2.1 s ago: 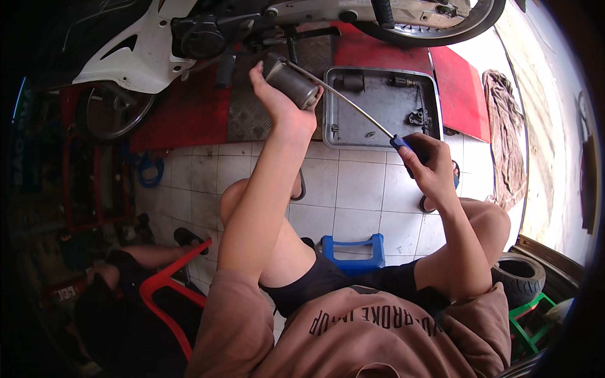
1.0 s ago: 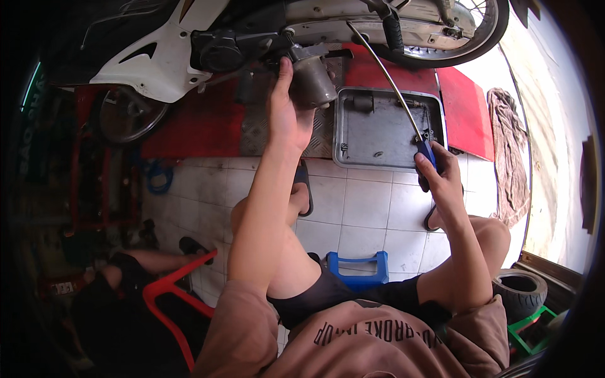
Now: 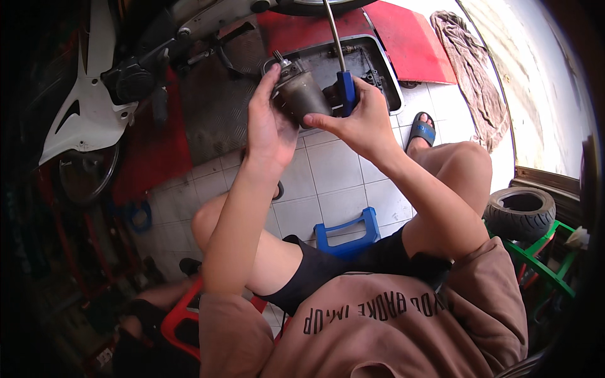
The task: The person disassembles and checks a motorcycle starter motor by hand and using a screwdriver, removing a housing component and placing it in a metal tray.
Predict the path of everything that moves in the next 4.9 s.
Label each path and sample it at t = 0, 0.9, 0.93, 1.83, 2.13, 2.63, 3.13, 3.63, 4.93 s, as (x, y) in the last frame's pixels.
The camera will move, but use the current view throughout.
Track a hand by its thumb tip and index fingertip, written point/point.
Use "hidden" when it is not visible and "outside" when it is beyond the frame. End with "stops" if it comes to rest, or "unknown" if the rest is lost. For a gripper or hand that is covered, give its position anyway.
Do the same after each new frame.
grey cylindrical starter motor: (301, 93) (220, 95) (220, 96) (225, 99) (225, 100) (228, 98) (231, 99) (232, 100) (238, 98)
long blue-handled screwdriver: (337, 45) (342, 121) (342, 122) (334, 121) (333, 122) (334, 123) (336, 127) (335, 124) (333, 122)
left hand: (266, 66)/(294, 64) (184, 86)/(209, 71) (184, 85)/(206, 71) (190, 82)/(210, 71) (189, 81)/(211, 70) (193, 80)/(214, 70) (194, 76)/(211, 69) (193, 78)/(213, 69) (198, 73)/(214, 67)
right hand: (308, 118)/(326, 93) (355, 125)/(365, 123) (354, 126)/(365, 124) (347, 125)/(358, 123) (348, 125)/(359, 124) (346, 128)/(357, 124) (349, 130)/(361, 126) (349, 127)/(361, 124) (346, 123)/(356, 120)

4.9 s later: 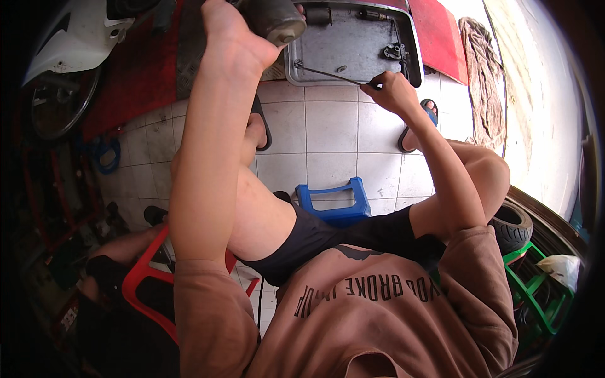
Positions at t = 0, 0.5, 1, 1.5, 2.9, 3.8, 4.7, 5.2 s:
grey cylindrical starter motor: (271, 18) (257, 11) (249, 9) (254, 9) (247, 7) (232, 7) (207, 2) outside
long blue-handled screwdriver: (350, 80) (365, 48) (353, 45) (338, 51) (339, 43) (329, 39) (304, 49) (310, 43)
left hand: outside outside (208, 4)/outside (208, 2)/outside outside (181, 6)/outside outside outside
right hand: (364, 85)/(374, 85) (391, 66)/(395, 72) (396, 85)/(390, 92) (383, 88)/(378, 96) (389, 85)/(392, 77) (380, 86)/(394, 74) (360, 86)/(365, 83) (364, 95)/(376, 80)

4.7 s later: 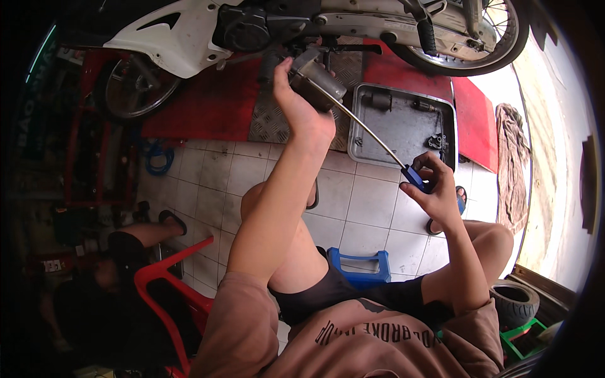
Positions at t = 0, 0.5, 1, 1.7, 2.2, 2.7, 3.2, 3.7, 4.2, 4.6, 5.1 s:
grey cylindrical starter motor: (316, 79) (320, 77) (327, 78) (326, 78) (321, 80) (322, 82) (321, 83) (325, 83) (327, 84) (325, 84) (331, 82)
long blue-handled screwdriver: (373, 136) (378, 132) (383, 131) (382, 133) (377, 144) (375, 146) (378, 139) (382, 133) (382, 138) (382, 144) (385, 143)
left hand: (282, 61)/(308, 57) (290, 54)/(314, 55) (297, 52)/(319, 55) (293, 55)/(318, 56) (283, 64)/(314, 58) (285, 66)/(315, 61) (285, 66)/(315, 61) (290, 64)/(318, 61) (290, 65)/(319, 62) (292, 65)/(320, 63) (293, 64)/(325, 59)
right hand: (407, 172)/(411, 170) (408, 179)/(418, 168) (416, 176)/(422, 170) (413, 179)/(421, 174) (416, 181)/(417, 191) (405, 186)/(410, 191) (410, 178)/(418, 171) (414, 176)/(422, 175) (418, 172)/(422, 179) (411, 183)/(416, 189) (411, 182)/(416, 186)

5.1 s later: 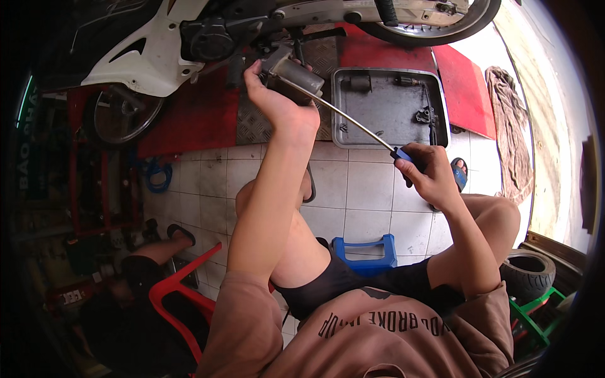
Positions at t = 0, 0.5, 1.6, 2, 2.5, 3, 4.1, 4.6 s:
long blue-handled screwdriver: (360, 127) (363, 126) (349, 133) (356, 138) (359, 137) (363, 136) (369, 126) (366, 126)
right hand: (393, 163)/(401, 166) (397, 159)/(402, 168) (388, 176)/(392, 171) (393, 172)/(393, 177) (398, 170)/(399, 174) (399, 175)/(408, 175) (407, 158)/(420, 149) (402, 162)/(412, 159)

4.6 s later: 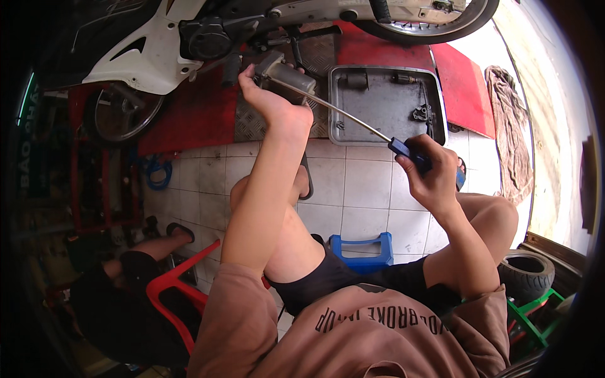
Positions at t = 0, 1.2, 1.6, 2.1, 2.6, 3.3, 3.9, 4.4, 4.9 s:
grey cylindrical starter motor: (285, 78) (284, 73) (286, 69) (280, 69) (276, 70) (274, 74) (282, 74) (284, 75) (287, 76)
left hand: (246, 70)/(276, 58) (246, 66)/(271, 53) (242, 67)/(264, 43) (231, 67)/(262, 41) (230, 67)/(256, 44) (227, 71)/(254, 47) (235, 70)/(263, 49) (238, 70)/(269, 49) (242, 72)/(275, 51)
right hand: (396, 158)/(405, 156) (393, 168)/(403, 159) (402, 163)/(400, 172) (392, 170)/(394, 170) (398, 160)/(395, 156) (390, 165)/(400, 157) (406, 153)/(416, 154) (397, 163)/(406, 158) (397, 162)/(410, 154)

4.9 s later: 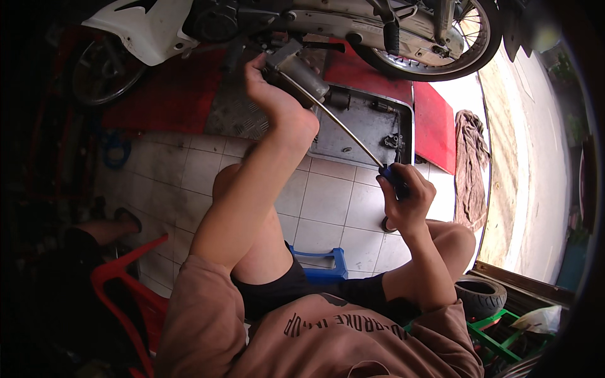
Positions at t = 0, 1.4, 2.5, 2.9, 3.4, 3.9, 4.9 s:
grey cylindrical starter motor: (297, 76) (297, 72) (294, 76) (295, 77) (294, 77) (298, 80) (282, 86)
long blue-handled screwdriver: (350, 133) (354, 148) (355, 138) (353, 139) (351, 141) (353, 143) (361, 136)
left hand: (256, 58)/(292, 49) (256, 59)/(296, 48) (257, 58)/(292, 52) (258, 59)/(294, 54) (259, 60)/(295, 54) (261, 61)/(296, 59) (261, 58)/(286, 63)
right hand: (377, 178)/(389, 172) (402, 185)/(392, 181) (393, 185)/(405, 168) (390, 181)/(403, 168) (388, 185)/(388, 182) (383, 186)/(391, 177) (386, 172)/(390, 162)

